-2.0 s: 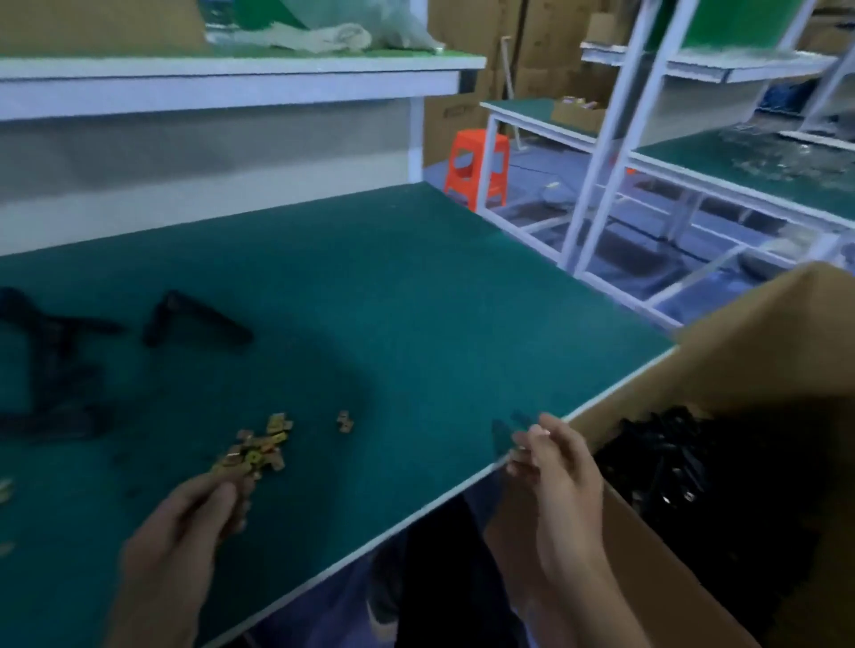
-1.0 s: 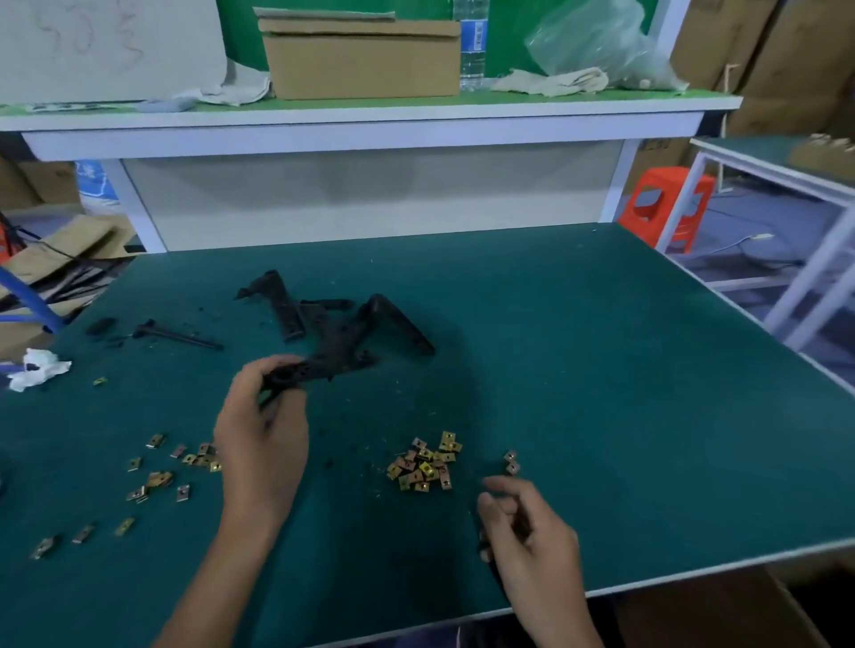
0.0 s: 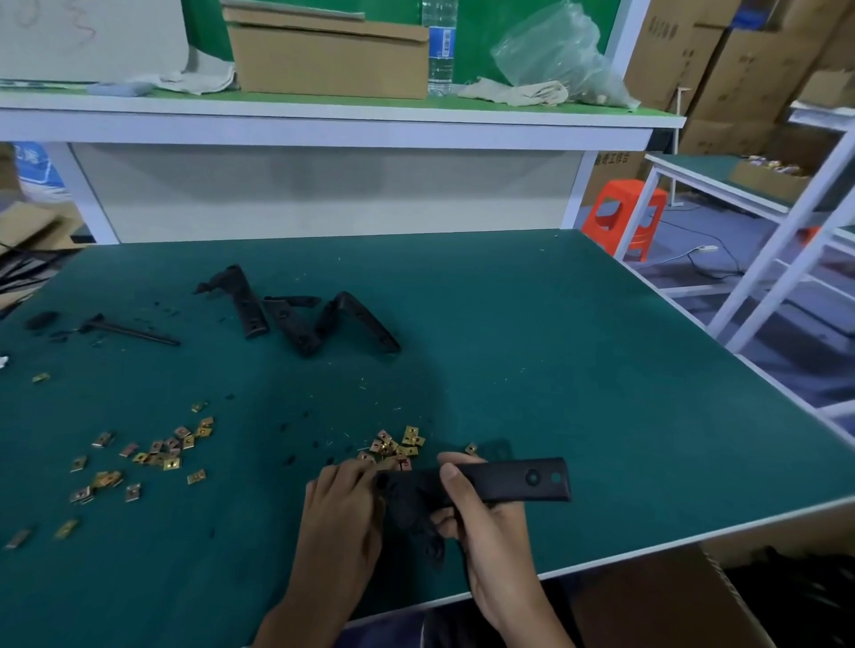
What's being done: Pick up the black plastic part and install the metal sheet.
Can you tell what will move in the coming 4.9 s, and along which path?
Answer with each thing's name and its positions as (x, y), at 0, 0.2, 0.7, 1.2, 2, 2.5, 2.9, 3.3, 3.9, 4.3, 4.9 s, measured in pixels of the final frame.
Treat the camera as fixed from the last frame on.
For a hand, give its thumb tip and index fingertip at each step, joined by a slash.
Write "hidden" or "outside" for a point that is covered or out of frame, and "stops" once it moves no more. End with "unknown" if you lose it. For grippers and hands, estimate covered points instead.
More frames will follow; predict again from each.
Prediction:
black L-shaped plastic part: (465, 484) (468, 484) (475, 475) (481, 462) (481, 456) (473, 459) (467, 462) (459, 470) (533, 480) (533, 475) (478, 472)
small brass metal clip: hidden hidden (350, 478) (373, 472) (410, 496) (409, 496) (407, 500) (447, 477) (503, 443) (498, 447) (413, 494)
left hand: (361, 525)/(388, 473) (363, 486)/(375, 461) (360, 482)/(356, 462) (367, 479)/(374, 466) (404, 497)/(407, 480) (403, 501)/(406, 482) (405, 499)/(411, 481) (410, 499)/(405, 468) (399, 493)/(412, 483) (407, 443)/(402, 434) (374, 478)/(382, 464)
right hand: (444, 474)/(438, 462) (446, 470)/(439, 460) (449, 465)/(442, 444) (448, 465)/(439, 463) (455, 462)/(434, 469) (446, 467)/(425, 477) (439, 470)/(425, 487) (431, 477)/(419, 521) (505, 448)/(470, 444) (500, 449)/(462, 450) (441, 473)/(429, 502)

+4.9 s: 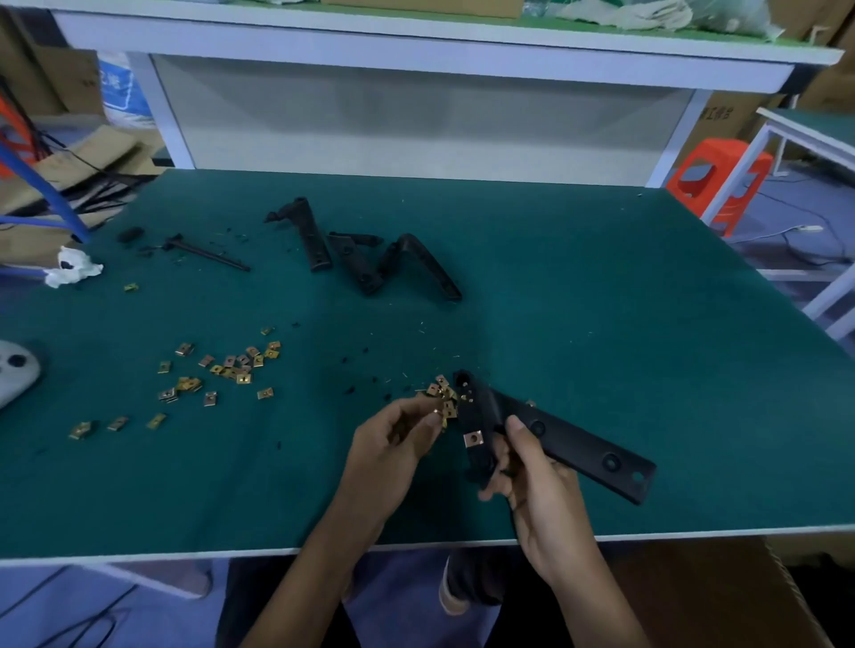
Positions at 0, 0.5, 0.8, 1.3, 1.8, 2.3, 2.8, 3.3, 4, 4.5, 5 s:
black L-shaped plastic part: (541, 428) (519, 433) (511, 435) (508, 433) (499, 438) (486, 443) (525, 425) (582, 437) (558, 429) (552, 430) (543, 427)
small brass metal clip: (473, 438) (448, 455) (438, 456) (437, 451) (428, 457) (440, 450) (452, 442) (351, 427) (221, 408) stops
small brass metal clip: (437, 413) (429, 416) (423, 412) (422, 413) (417, 414) (435, 406) (453, 397) (536, 366) (495, 378) (478, 384) (470, 386)
left hand: (432, 418)/(442, 406) (422, 420)/(433, 406) (423, 416)/(432, 404) (418, 416)/(426, 409) (414, 420)/(419, 397) (432, 418)/(424, 396) (452, 434)/(462, 442) (421, 426)/(433, 432) (440, 420)/(437, 407) (418, 390)/(421, 402) (451, 430)/(462, 423)
right hand: (505, 422)/(489, 449) (478, 426)/(472, 454) (476, 431)/(467, 454) (476, 434)/(468, 463) (467, 441)/(457, 461) (459, 444)/(454, 470) (496, 420)/(478, 446) (555, 410)/(505, 427) (529, 413)/(492, 438) (518, 415)/(484, 438) (512, 415)/(481, 423)

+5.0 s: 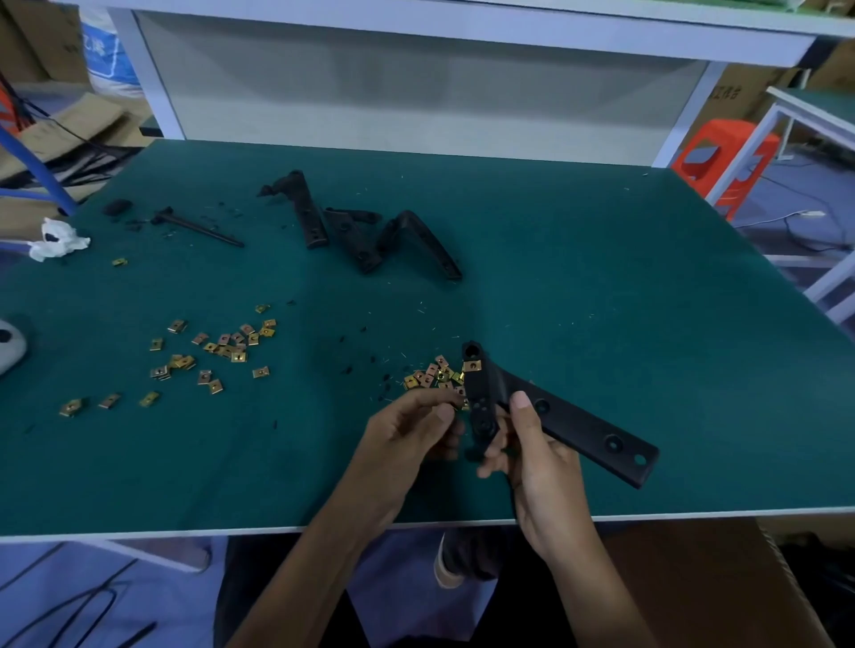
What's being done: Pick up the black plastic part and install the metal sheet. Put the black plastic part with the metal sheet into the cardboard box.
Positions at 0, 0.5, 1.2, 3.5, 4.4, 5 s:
black L-shaped plastic part: (545, 409) (532, 411) (518, 414) hidden hidden hidden
black L-shaped plastic part: (423, 236) (423, 236) (423, 236) (423, 236) (424, 234) (429, 262)
small brass metal clip: (472, 366) (458, 372) (440, 391) hidden hidden hidden
small brass metal clip: (454, 406) (448, 407) (452, 426) hidden hidden hidden
left hand: (452, 411)/(463, 404) (444, 416)/(448, 403) (449, 434)/(450, 403) (431, 414)/(459, 408) (461, 268)/(452, 267) (449, 294)/(426, 297)
right hand: (514, 396)/(481, 404) (501, 401)/(479, 424) (483, 407)/(464, 430) (713, 470)/(709, 461) (478, 414)/(478, 396) (483, 411)/(480, 400)

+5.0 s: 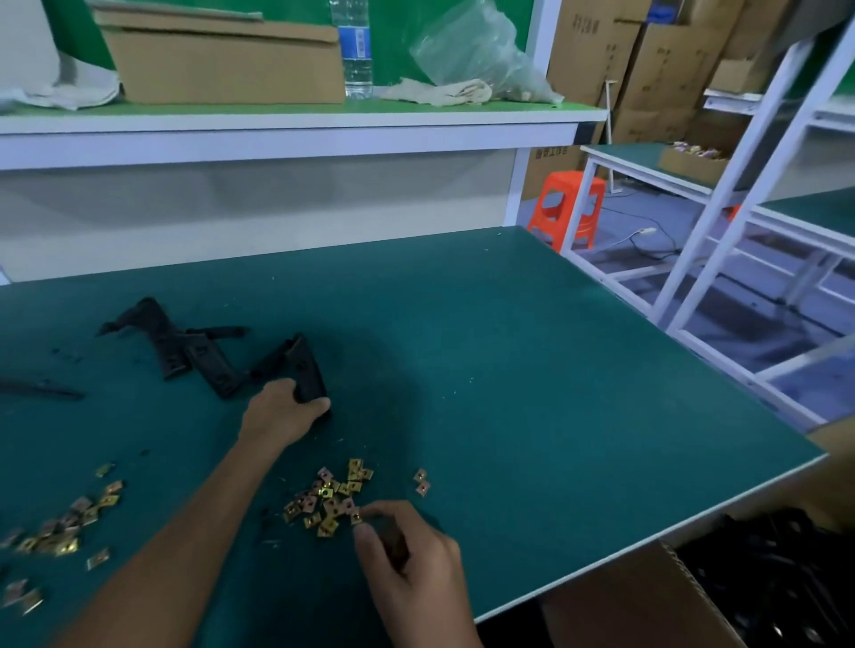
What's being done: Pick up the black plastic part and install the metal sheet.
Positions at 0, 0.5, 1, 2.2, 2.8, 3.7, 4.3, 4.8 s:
black L-shaped plastic part: (302, 366) (379, 553) (462, 551) (414, 500) (406, 507) (390, 509) stops
small brass metal clip: hidden hidden hidden (291, 500) (286, 524) (303, 526) (314, 529) (319, 526)
left hand: (327, 395)/(301, 406) (328, 515)/(348, 494) (396, 506)/(399, 506) (275, 502)/(280, 497) (277, 527)/(296, 510) (299, 533)/(308, 526) (306, 533)/(319, 520) (332, 541)/(319, 514)
right hand: (357, 534)/(357, 519) (410, 483)/(357, 560) (430, 596)/(417, 582) (400, 496)/(380, 518) (394, 495)/(377, 521) (372, 503)/(370, 523) (377, 502)/(377, 530) (373, 508)/(372, 536)

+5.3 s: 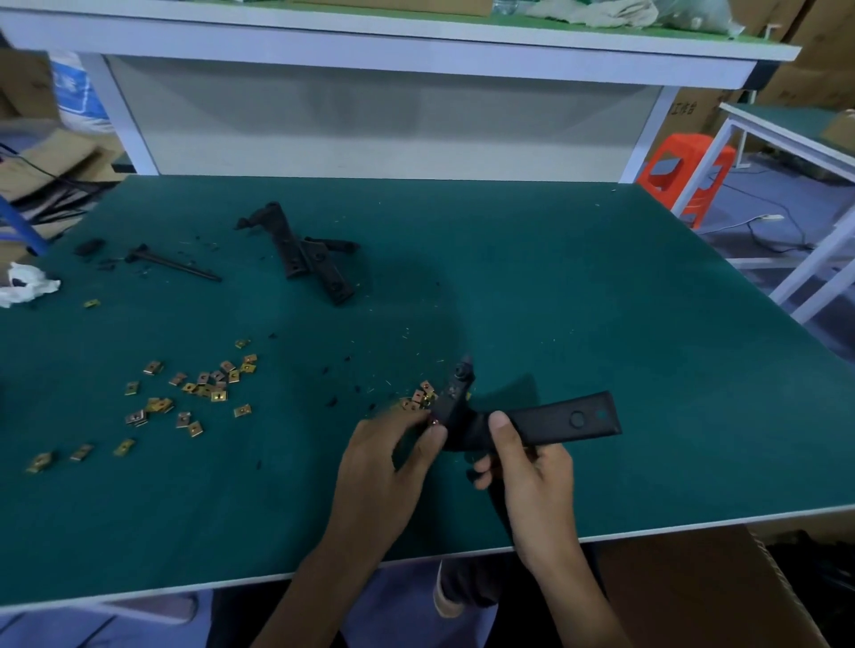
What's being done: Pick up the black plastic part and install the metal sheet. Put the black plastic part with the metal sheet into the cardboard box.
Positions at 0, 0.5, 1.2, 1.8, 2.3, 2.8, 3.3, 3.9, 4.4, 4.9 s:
black L-shaped plastic part: (514, 428) (518, 425) (514, 428) (510, 431) (506, 433) (502, 434) (497, 435) (501, 431) (565, 463) hidden
small brass metal clip: (436, 424) (434, 425) (435, 431) (434, 445) (433, 449) (429, 452) (429, 455) (428, 453) (489, 458) hidden
small brass metal clip: hidden hidden (423, 392) (440, 395) (434, 402) (432, 409) (430, 407) (442, 410) (509, 420) hidden
left hand: (434, 427)/(432, 422) (426, 386)/(428, 384) (418, 394)/(430, 393) (433, 398)/(453, 386) (426, 402)/(451, 395) (426, 409)/(449, 404) (426, 408)/(450, 401) (438, 407)/(451, 389) unknown
right hand: (498, 415)/(483, 442) (503, 413)/(485, 442) (499, 416)/(482, 438) (495, 421)/(484, 447) (492, 421)/(483, 451) (489, 422)/(485, 457) (488, 422)/(483, 461) (491, 415)/(482, 459) (558, 448)/(542, 458) outside

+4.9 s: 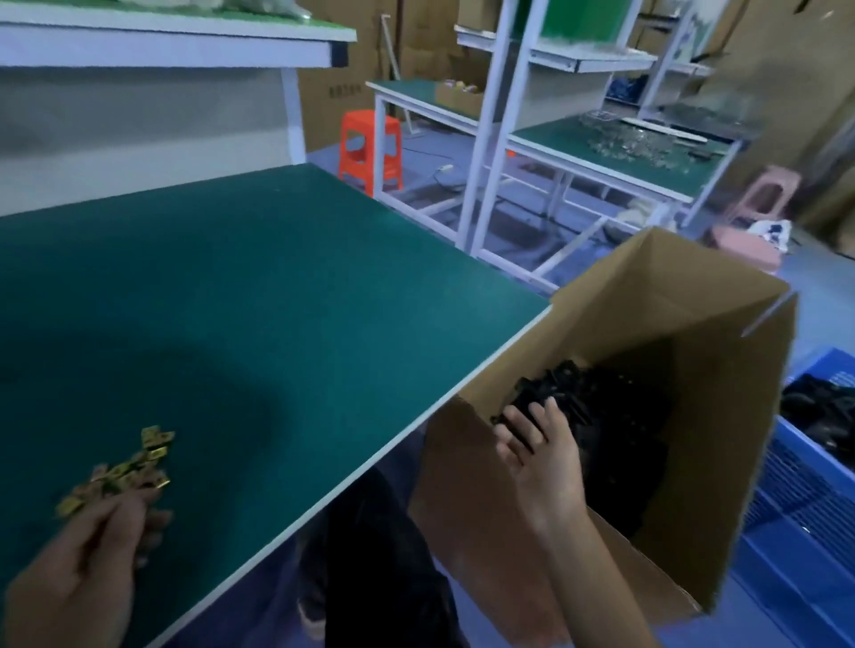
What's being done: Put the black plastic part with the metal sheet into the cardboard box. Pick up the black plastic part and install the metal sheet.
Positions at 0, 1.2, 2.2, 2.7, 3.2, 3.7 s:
black L-shaped plastic part: hidden (36, 464) (210, 424) (243, 425) (227, 433) (209, 442)
small brass metal clip: hidden hidden hidden (150, 494) (177, 479) (171, 492)
left hand: (134, 500)/(162, 470) (53, 418)/(72, 397) (108, 445)/(118, 435) (151, 504)/(154, 476) (180, 492)/(174, 478) (172, 500)/(164, 473)
right hand: (549, 402)/(529, 403) (195, 426)/(182, 468) (184, 437)/(189, 423) (217, 425)/(203, 397) (208, 442)/(188, 408) (180, 456)/(168, 418)

